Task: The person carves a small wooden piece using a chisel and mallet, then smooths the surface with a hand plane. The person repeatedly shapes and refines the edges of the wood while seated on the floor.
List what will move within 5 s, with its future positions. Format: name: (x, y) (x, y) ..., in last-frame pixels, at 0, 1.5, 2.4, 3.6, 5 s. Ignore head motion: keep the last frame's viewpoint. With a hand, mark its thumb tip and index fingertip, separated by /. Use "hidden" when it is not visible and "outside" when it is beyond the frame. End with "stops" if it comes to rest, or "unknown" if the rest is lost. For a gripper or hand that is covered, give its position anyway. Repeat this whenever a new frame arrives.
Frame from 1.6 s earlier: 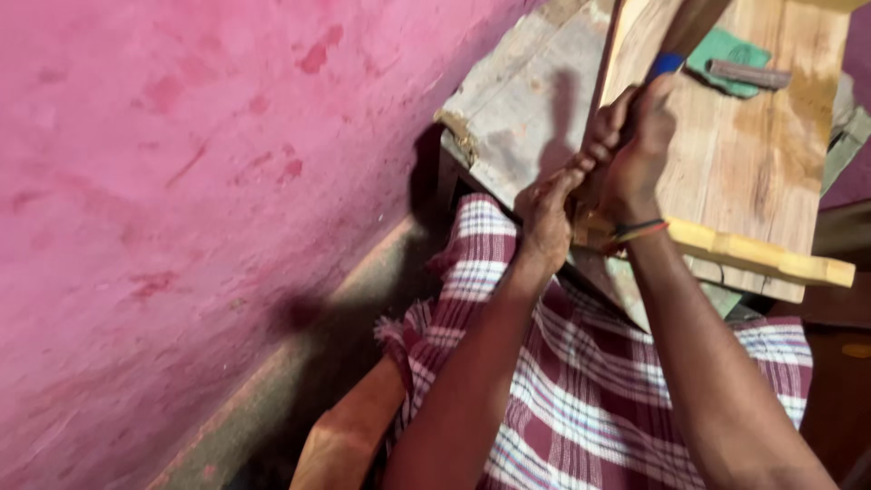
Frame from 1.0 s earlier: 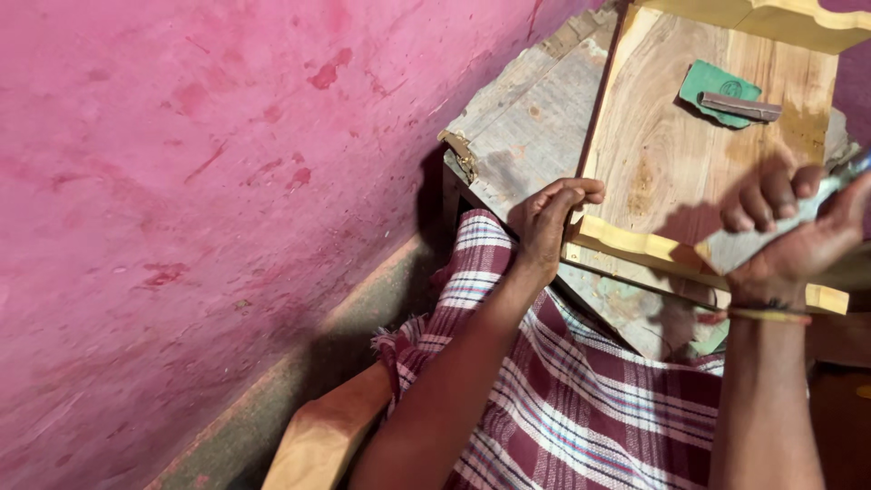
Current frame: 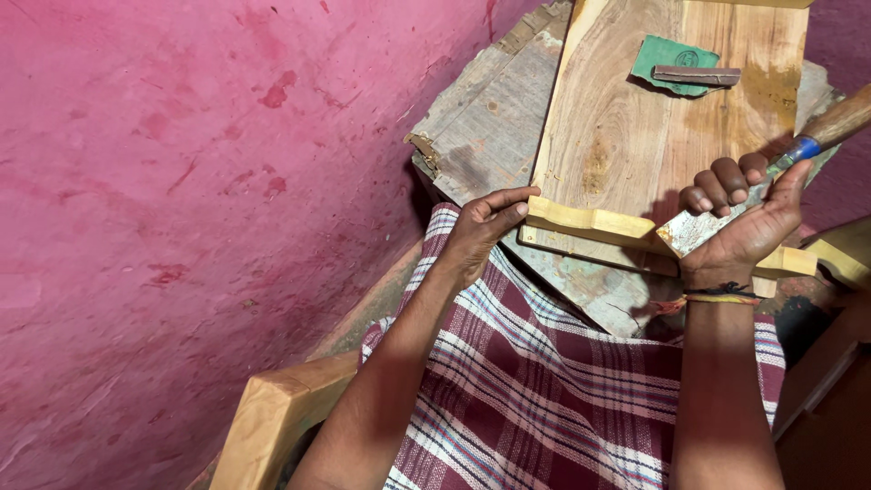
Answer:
wood-handled chisel with blue collar: (791, 157) (788, 163) (788, 165) (791, 170) (766, 182)
wooden tray with scalloped ends: (670, 128) (658, 117) (659, 124) (658, 125) (641, 119)
left hand: (524, 208)/(534, 193) (633, 243)/(634, 211) (598, 241)/(593, 212) (572, 240)/(592, 210) (548, 240)/(583, 210)
right hand: (812, 172)/(752, 200) (817, 167)/(765, 198) (818, 170)/(766, 202) (818, 174)/(767, 204) (792, 183)/(745, 211)

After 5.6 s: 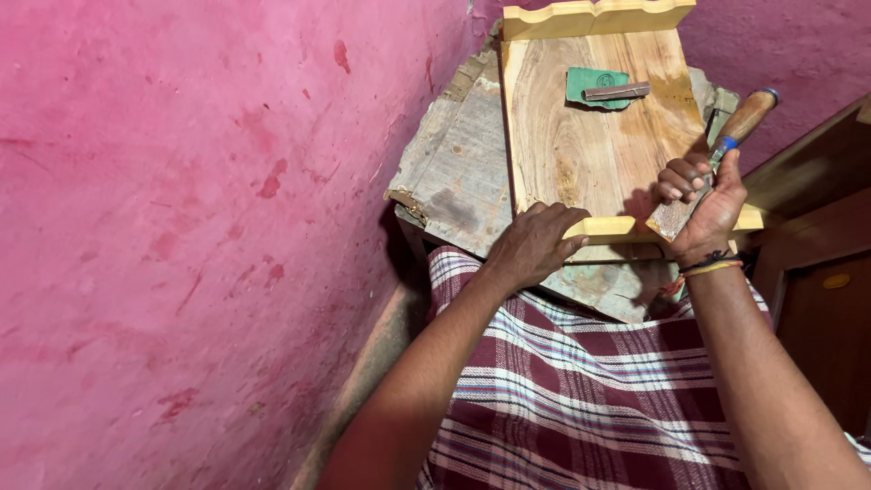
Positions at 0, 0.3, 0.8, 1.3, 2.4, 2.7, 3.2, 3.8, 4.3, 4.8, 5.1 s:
wood-handled chisel with blue collar: (719, 154) (722, 154) (726, 147) (724, 141) (617, 96) (611, 98) (602, 99) (620, 100) (626, 103) (637, 101) (626, 102)
left hand: (584, 239)/(582, 217) (570, 241)/(586, 214) (561, 249)/(572, 221) (566, 244)/(572, 219) (591, 187)/(593, 195) (590, 188)/(594, 197) (582, 191)/(588, 194) (582, 193)/(579, 204) (577, 195)/(574, 205) (583, 188)/(574, 207) (583, 188)/(576, 208)
right hand: (743, 145)/(710, 180) (745, 146)/(712, 181) (751, 143)/(706, 174) (746, 142)/(703, 174) (638, 92)/(605, 143) (629, 92)/(601, 142) (617, 98)/(598, 147) (635, 100)/(609, 148) (640, 106)/(611, 151) (649, 106)/(614, 145) (642, 102)/(611, 143)

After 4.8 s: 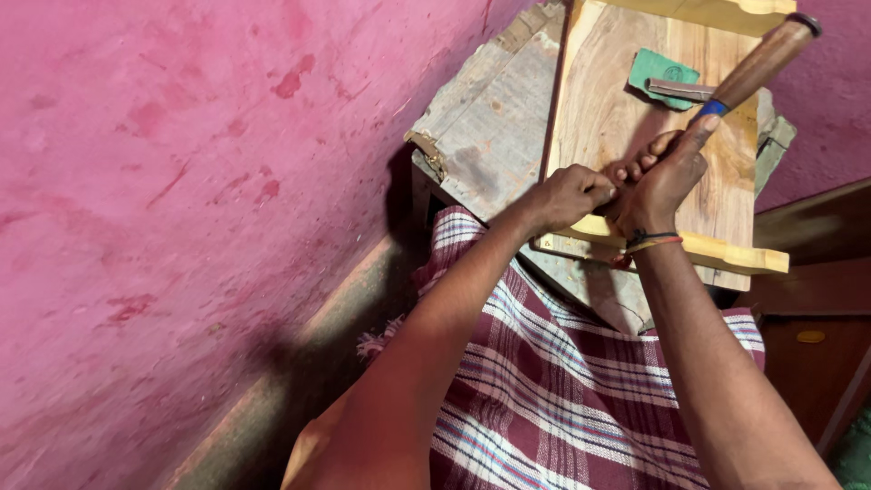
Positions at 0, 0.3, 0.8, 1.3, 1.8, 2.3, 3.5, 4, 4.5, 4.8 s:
wood-handled chisel with blue collar: (706, 117) (697, 115) (691, 121) (707, 129) (714, 137) (724, 152) (757, 142) (733, 150) (722, 148) (718, 152)
wooden tray with scalloped ends: (653, 136) (651, 141) (655, 140) (656, 139) (656, 142) (655, 143) (655, 135) (662, 130) (674, 125) (674, 125)
left hand: (614, 195)/(597, 211) (615, 195)/(599, 213) (614, 198)/(600, 215) (619, 202)/(599, 218) (620, 204)/(602, 218) (618, 205)/(607, 219) (597, 194)/(614, 197) (572, 187)/(604, 185) (584, 175)/(598, 201) (567, 163)/(586, 206)
right hand: (719, 126)/(664, 158) (715, 119)/(663, 154) (731, 119)/(670, 164) (743, 130)/(683, 169) (751, 145)/(686, 174) (753, 158)/(688, 186) (795, 148)/(737, 186) (763, 158)/(720, 190) (755, 155)/(712, 186) (752, 154)/(714, 185)

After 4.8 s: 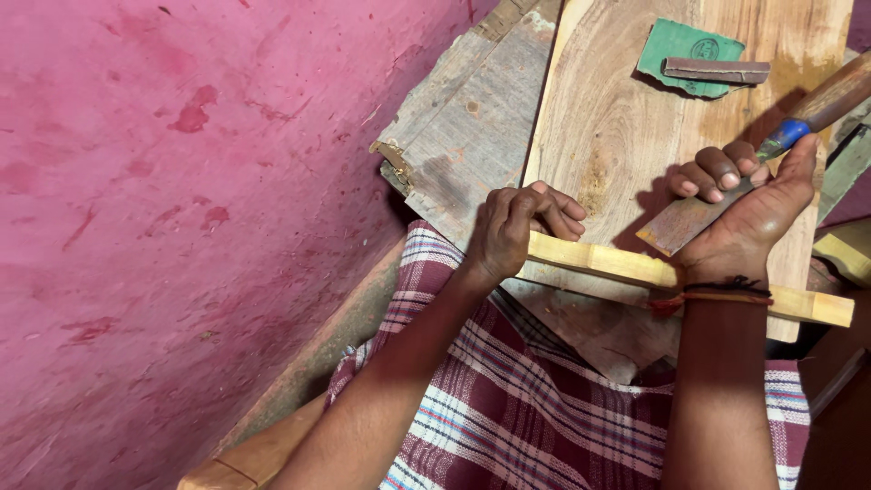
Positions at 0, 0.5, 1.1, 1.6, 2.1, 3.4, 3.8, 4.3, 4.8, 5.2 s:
wood-handled chisel with blue collar: (772, 147) (787, 142) (789, 137) (784, 137) (790, 126) outside outside (717, 410) (660, 314) (762, 158)
wooden tray with scalloped ends: (683, 129) (688, 131) (684, 138) (678, 136) (665, 133) (630, 183) (635, 184) (625, 186) (623, 188) (599, 196)
left hand: (536, 182)/(568, 230) (550, 181)/(567, 208) (574, 193)/(571, 220) (588, 222)/(561, 234) (614, 285)/(601, 232) (553, 279)/(540, 243) (537, 265)/(521, 230) (529, 252)/(509, 217) (531, 250)/(508, 206) (513, 255)/(432, 195)
right hand: (826, 150)/(760, 195) (840, 148)/(770, 191) (857, 153)/(765, 185) (854, 152)/(764, 188) (867, 153)/(761, 172) outside (851, 413)/(849, 333) (754, 436)/(709, 341) (656, 324)/(634, 270) (728, 204)/(777, 97)

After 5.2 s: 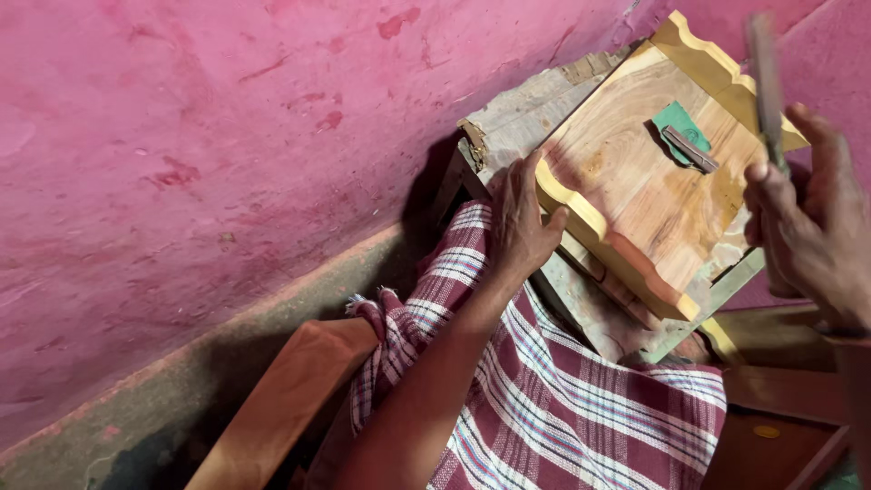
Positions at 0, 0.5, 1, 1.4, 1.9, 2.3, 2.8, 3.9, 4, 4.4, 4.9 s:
wood-handled chisel with blue collar: (774, 152) (693, 273) (669, 286) (665, 285) stops
left hand: (565, 213)/(534, 144) (597, 259)/(548, 159) (599, 261)/(552, 158) (598, 256)/(526, 154) stops
right hand: (755, 171)/(784, 126) (686, 294)/(685, 251) (668, 306)/(661, 271) stops

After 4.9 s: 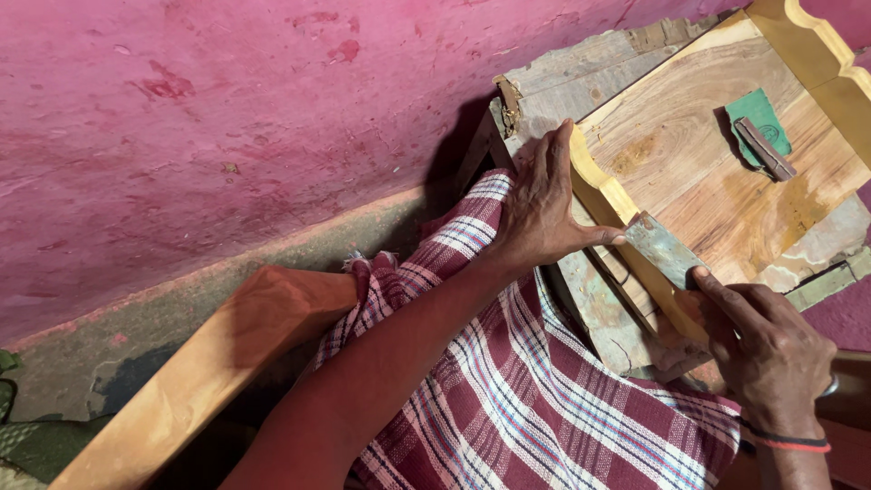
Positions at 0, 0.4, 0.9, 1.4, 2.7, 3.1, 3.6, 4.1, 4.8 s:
wood-handled chisel with blue collar: (702, 286) (694, 273) (696, 281) (706, 296) (696, 273) (676, 275) (676, 268) (682, 273) (686, 277)
left hand: (625, 245)/(562, 119) (617, 230)/(563, 119) (624, 248)/(562, 121) (625, 252)/(560, 122) (617, 234)/(562, 122) (614, 254)/(557, 126) (616, 247)/(558, 125) stops
right hand: (703, 311)/(699, 278) (710, 299)/(694, 265) (696, 301)/(691, 268) (705, 317)/(705, 283) (698, 296)/(698, 274) (679, 297)/(680, 273) (681, 286)/(681, 269) stops

